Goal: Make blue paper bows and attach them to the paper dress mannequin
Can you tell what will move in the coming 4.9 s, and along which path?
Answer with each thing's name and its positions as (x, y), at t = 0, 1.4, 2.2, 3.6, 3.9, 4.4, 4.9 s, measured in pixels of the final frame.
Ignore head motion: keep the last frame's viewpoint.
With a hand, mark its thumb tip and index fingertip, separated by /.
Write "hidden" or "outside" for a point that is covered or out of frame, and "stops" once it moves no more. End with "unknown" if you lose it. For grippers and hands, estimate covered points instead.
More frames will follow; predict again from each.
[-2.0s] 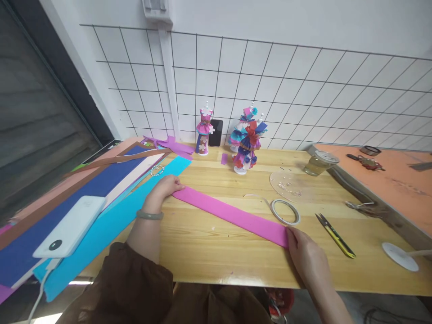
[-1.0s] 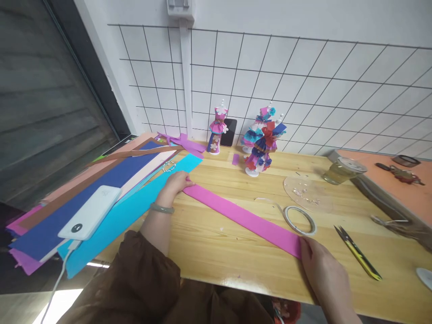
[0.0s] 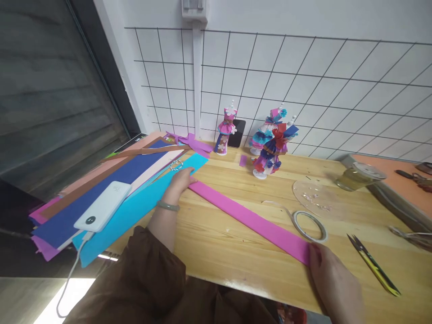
left hand: (197, 180)/(195, 170) (252, 227)/(257, 210) (254, 229)/(258, 211) (248, 219)/(250, 202) (232, 198)/(229, 184) (211, 185)/(210, 174) unknown
right hand: (312, 251)/(311, 249) (319, 256)/(320, 247) (278, 247)/(283, 229) (259, 253)/(269, 230) (259, 254)/(267, 231) (261, 255)/(264, 232) (276, 265)/(281, 240)

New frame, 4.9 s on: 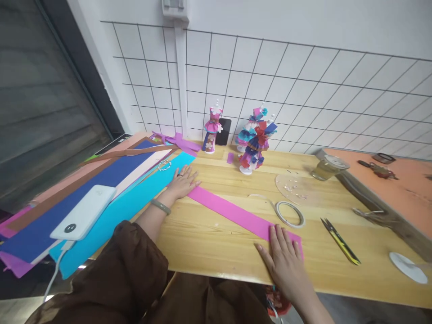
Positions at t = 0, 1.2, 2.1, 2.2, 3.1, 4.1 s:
long pink crepe paper strip: (233, 212) (226, 207) (238, 198) (238, 197) (212, 190) (201, 190)
right hand: (261, 252)/(266, 230) (282, 238)/(278, 223) (277, 214)/(288, 225) (279, 217)/(287, 226) (224, 213)/(223, 223) (231, 230)/(231, 237)

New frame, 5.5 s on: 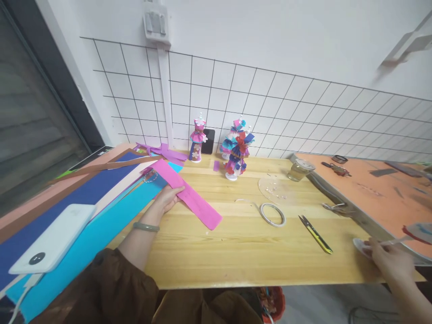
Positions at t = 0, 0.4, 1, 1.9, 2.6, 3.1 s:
white mini mannequin with red bow on a stand: (412, 235) (334, 191) (265, 152) (261, 152) stops

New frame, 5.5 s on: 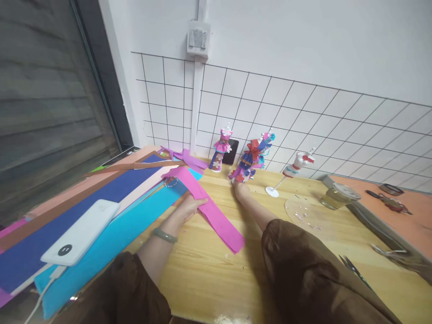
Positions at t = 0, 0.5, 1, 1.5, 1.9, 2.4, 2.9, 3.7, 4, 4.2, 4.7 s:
long pink crepe paper strip: (205, 203) (206, 203) (205, 202) (206, 203) (207, 205) (207, 205) (231, 230) (228, 231) (226, 226) (224, 223) (224, 223)
left hand: (210, 200)/(207, 195) (210, 200)/(208, 195) (210, 200)/(208, 196) (210, 199)/(207, 194) (210, 200)/(207, 193) (211, 200)/(209, 195) (200, 191)/(202, 189) (196, 187)/(194, 186) (201, 189)/(199, 186) (205, 192)/(201, 188) (204, 192)/(201, 187)

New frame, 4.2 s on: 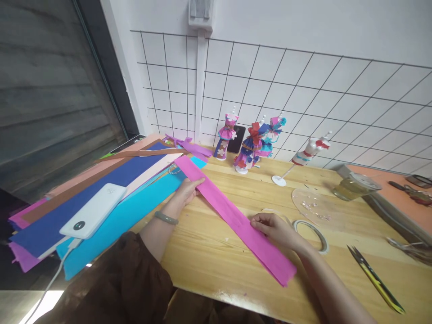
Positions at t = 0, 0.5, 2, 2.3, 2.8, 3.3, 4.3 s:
long pink crepe paper strip: (225, 209) (225, 209) (223, 206) (226, 203) (222, 197) (219, 192) (209, 185)
left hand: (207, 179)/(204, 175) (207, 178)/(203, 174) (208, 179)/(206, 176) (215, 186)/(216, 183) (211, 182)/(212, 178) (208, 180)/(209, 176) (204, 177)/(203, 174)
right hand: (251, 224)/(252, 231) (251, 226)/(251, 234) (251, 225)/(258, 236) (251, 224)/(249, 230) (254, 220)/(252, 223) (256, 216)/(250, 220) (257, 214)/(251, 213)

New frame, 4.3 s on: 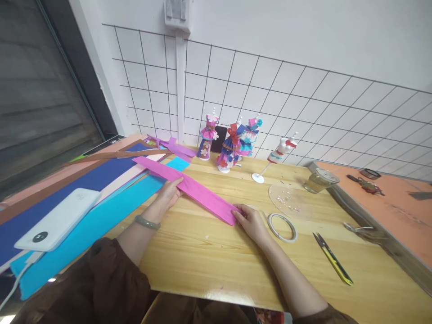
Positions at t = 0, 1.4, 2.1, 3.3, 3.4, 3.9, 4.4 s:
roll of thin white tape: (282, 227) (281, 226) (258, 207) (243, 197) stops
left hand: (185, 178)/(184, 175) (190, 182)/(189, 178) (194, 186)/(193, 180) (210, 196)/(212, 197) (213, 201)/(216, 203) (218, 219)/(219, 220) (220, 224)/(220, 224)
right hand: (235, 211)/(231, 210) (268, 210)/(273, 219) (251, 208)/(255, 217) (237, 209)/(238, 209) stops

